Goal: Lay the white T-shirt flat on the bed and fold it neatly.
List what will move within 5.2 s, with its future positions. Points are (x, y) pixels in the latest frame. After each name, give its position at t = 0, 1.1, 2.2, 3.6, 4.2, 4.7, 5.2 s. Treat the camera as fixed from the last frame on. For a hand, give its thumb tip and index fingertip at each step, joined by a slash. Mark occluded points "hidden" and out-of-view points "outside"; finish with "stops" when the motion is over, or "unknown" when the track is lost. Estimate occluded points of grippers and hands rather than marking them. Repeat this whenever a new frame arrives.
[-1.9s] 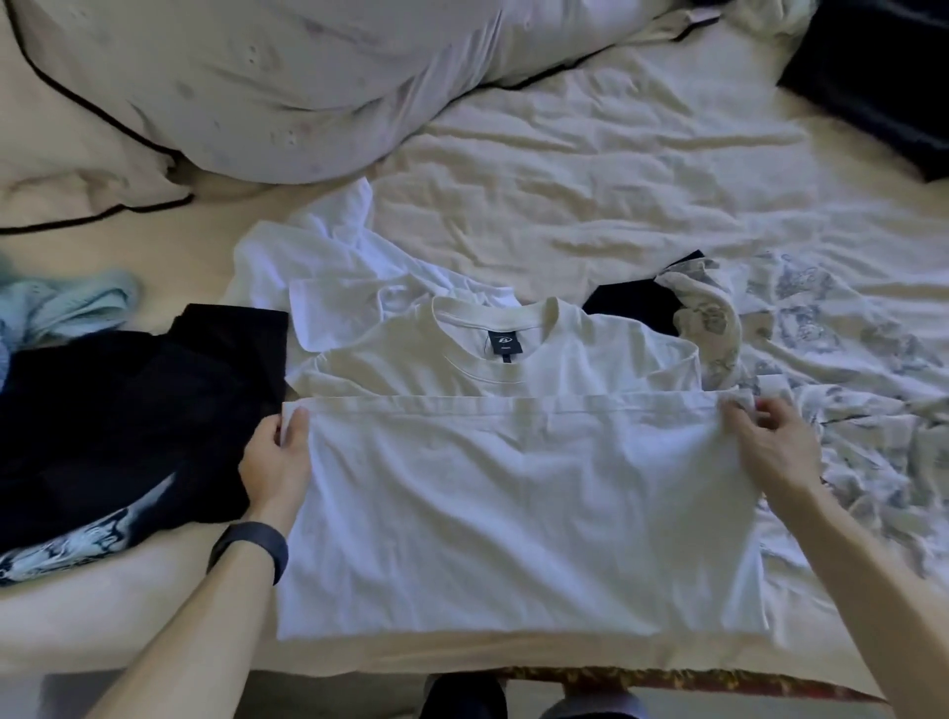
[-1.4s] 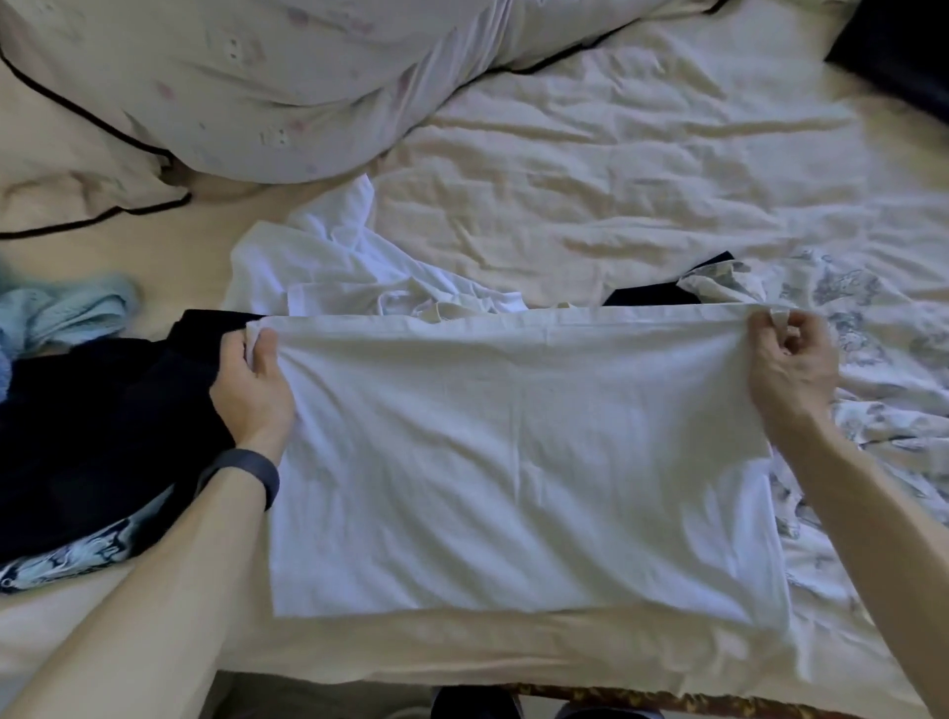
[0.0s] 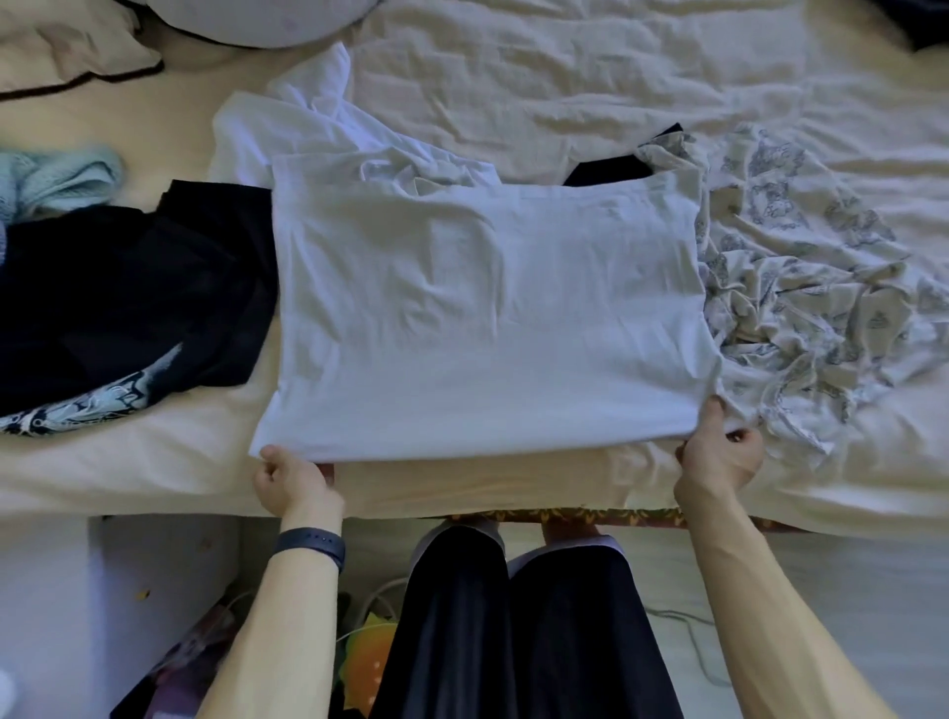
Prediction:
white T-shirt with red print: (489, 319) (499, 330) (493, 321) (579, 334) (559, 331) (432, 339) (369, 339)
left hand: (269, 448)/(290, 445) (348, 415)/(301, 397) (346, 168)/(337, 177) (661, 370)/(662, 365) (701, 412)/(699, 398) (416, 428)/(419, 423) (281, 448)/(281, 452)
right hand: (715, 397)/(715, 421) (670, 428)/(708, 428) (545, 262)/(571, 223) (773, 368)/(767, 350) (675, 242)/(670, 252) (494, 204)/(507, 199) (298, 271)/(311, 260)

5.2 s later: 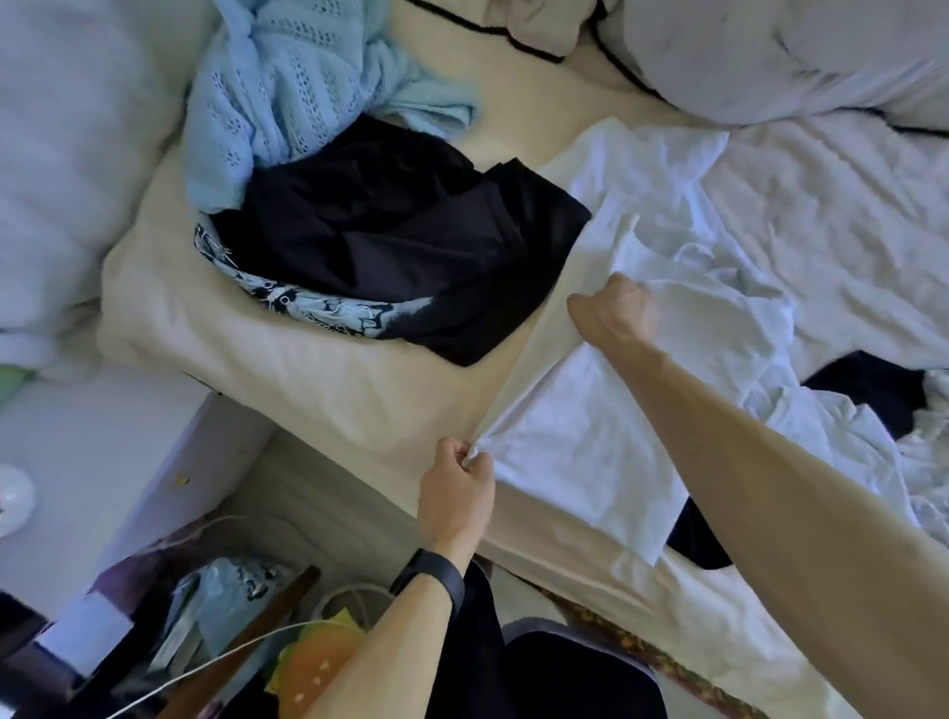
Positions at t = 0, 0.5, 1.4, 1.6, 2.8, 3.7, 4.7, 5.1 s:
white T-shirt with red print: (630, 408) (634, 380) (625, 398) (624, 397) (632, 391) (592, 608) (604, 492) (609, 495)
left hand: (477, 453)/(475, 456) (483, 454)/(468, 437) (602, 246)/(599, 249) (606, 248)/(604, 247) (497, 446)/(484, 436) (453, 650)/(483, 639) (548, 388)/(523, 393) (564, 426)/(515, 407)
right hand: (585, 303)/(602, 301) (544, 295)/(572, 264) (768, 356)/(757, 369) (776, 355)/(762, 366) (643, 537)/(630, 542) outside (722, 485)/(705, 507) (700, 507)/(702, 524)

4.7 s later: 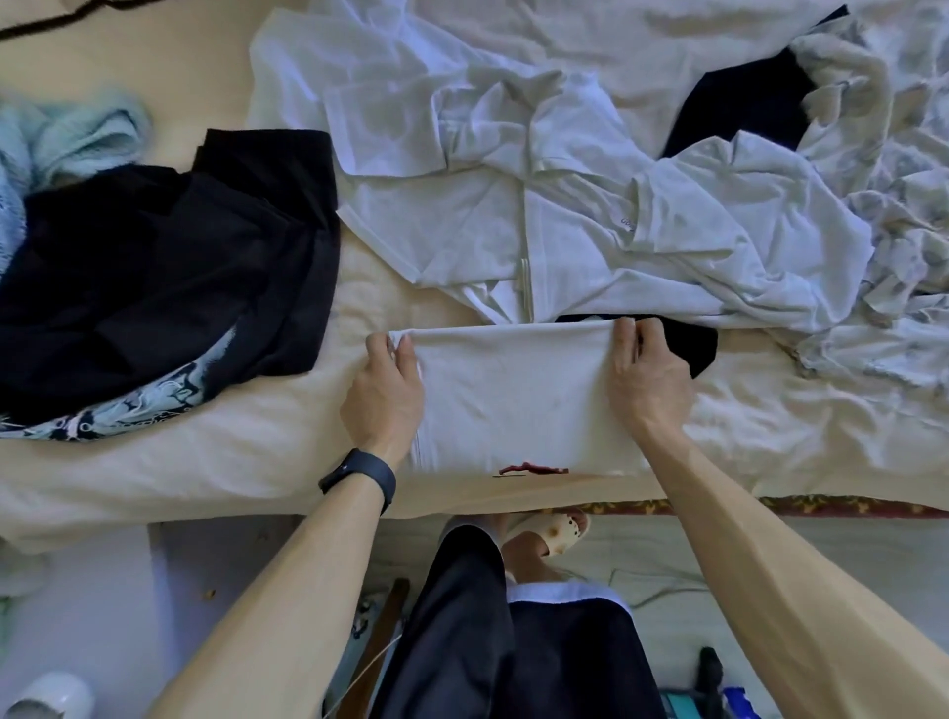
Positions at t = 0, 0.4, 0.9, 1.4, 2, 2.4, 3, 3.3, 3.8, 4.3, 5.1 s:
white T-shirt with red print: (516, 400) (522, 402) (528, 412) (588, 438) hidden hidden hidden hidden hidden outside outside
left hand: (397, 339)/(384, 357) (429, 368)/(381, 376) (410, 397)/(404, 384) (398, 387)/(383, 352) unknown
right hand: (630, 319)/(632, 349) (618, 356)/(638, 367) (626, 380)/(621, 378) (725, 400)/(716, 380) unknown

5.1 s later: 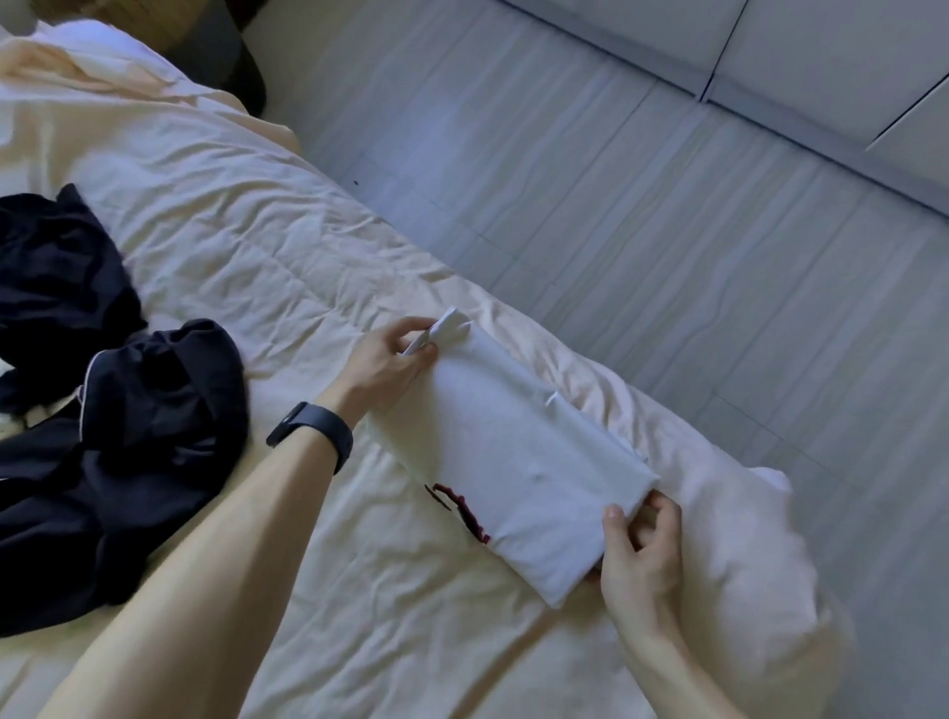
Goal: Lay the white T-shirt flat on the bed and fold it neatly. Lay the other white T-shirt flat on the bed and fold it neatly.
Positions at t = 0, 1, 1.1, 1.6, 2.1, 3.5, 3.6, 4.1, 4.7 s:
white T-shirt with red print: (512, 457) (502, 452) (501, 454) (501, 453) (501, 449) (474, 447) stops
left hand: (431, 344)/(439, 326) (489, 422)/(468, 370) (489, 421)/(468, 369) (486, 416)/(484, 352) (491, 408)/(489, 349) unknown
right hand: (610, 507)/(629, 493) (504, 485)/(534, 418) (499, 484)/(529, 418) (497, 485)/(529, 418) (493, 479)/(526, 416) unknown

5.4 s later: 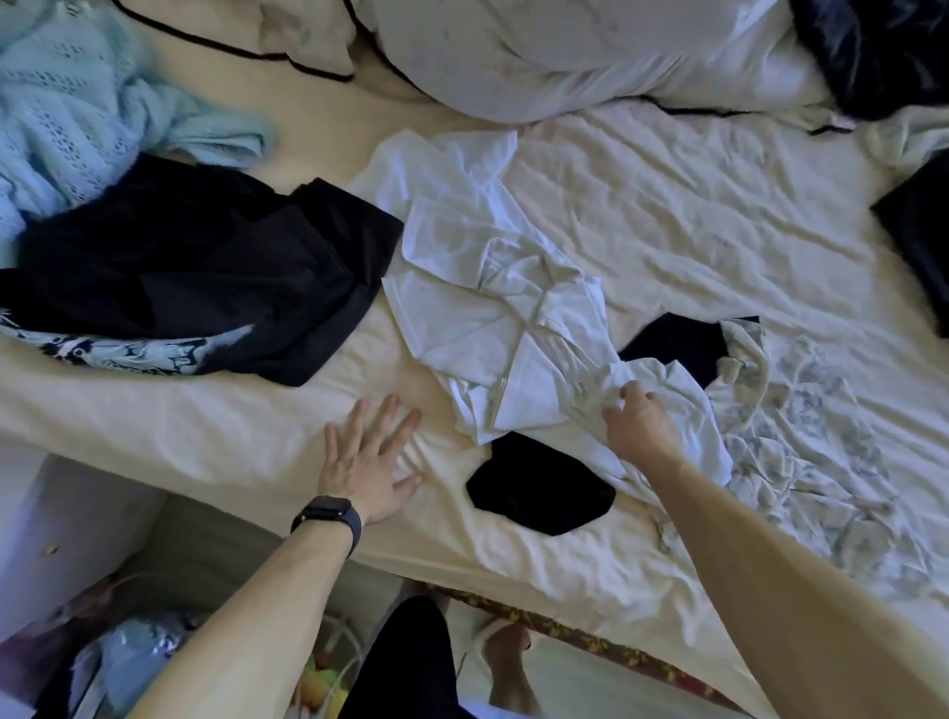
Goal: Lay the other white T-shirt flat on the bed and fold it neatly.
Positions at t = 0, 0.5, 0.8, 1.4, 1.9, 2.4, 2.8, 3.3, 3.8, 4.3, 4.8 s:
white T-shirt with three bears: (541, 348) (556, 344) (657, 432) outside hidden hidden hidden hidden (720, 641) outside outside
left hand: (420, 469)/(412, 406) (414, 478)/(409, 419) (601, 479)/(597, 369) unknown
right hand: (610, 409)/(627, 398) (673, 430)/(668, 415) outside unknown

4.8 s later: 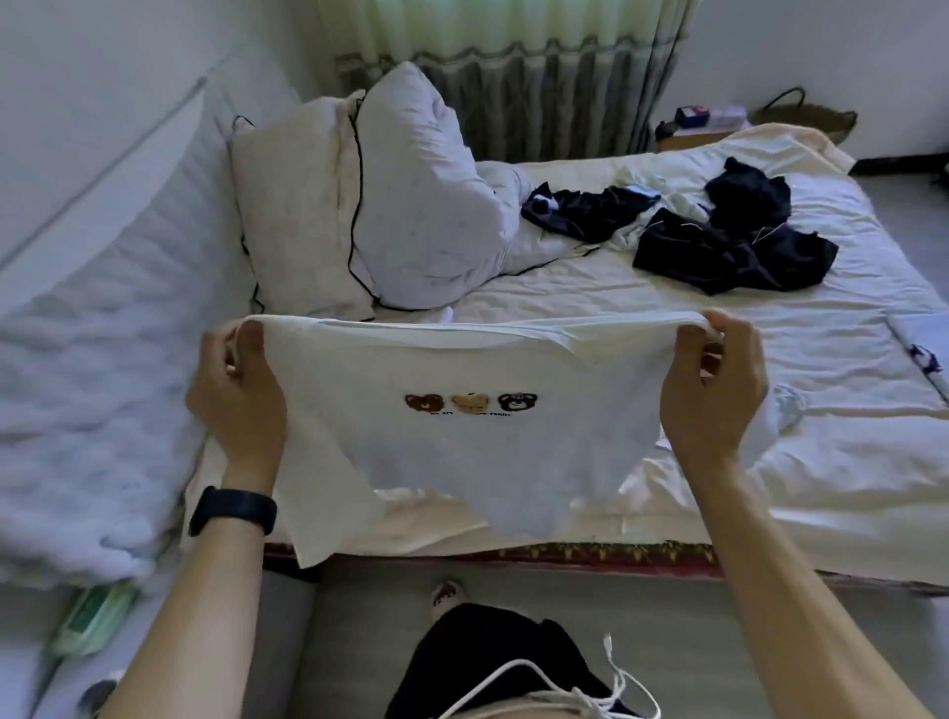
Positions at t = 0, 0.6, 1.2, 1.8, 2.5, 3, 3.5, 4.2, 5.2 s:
white T-shirt with three bears: (474, 422) (486, 421) (480, 374) (484, 392) (493, 397) (547, 378) (579, 371) (521, 386) (512, 394)
left hand: (238, 326)/(249, 329) (330, 258)/(322, 275) (421, 298)/(409, 308) (475, 349)/(472, 334) (567, 373)/(565, 354) (603, 341)/(599, 335) (649, 318)/(642, 318) (507, 347)/(513, 354) (572, 338)/(567, 337)
right hand: (696, 325)/(696, 314) (661, 280)/(660, 285) (567, 294)/(572, 302) (503, 371)/(512, 354) (605, 371)/(621, 380) (638, 369)/(651, 385) (659, 371)/(660, 375) (554, 393)/(554, 388) (582, 383)/(582, 393)

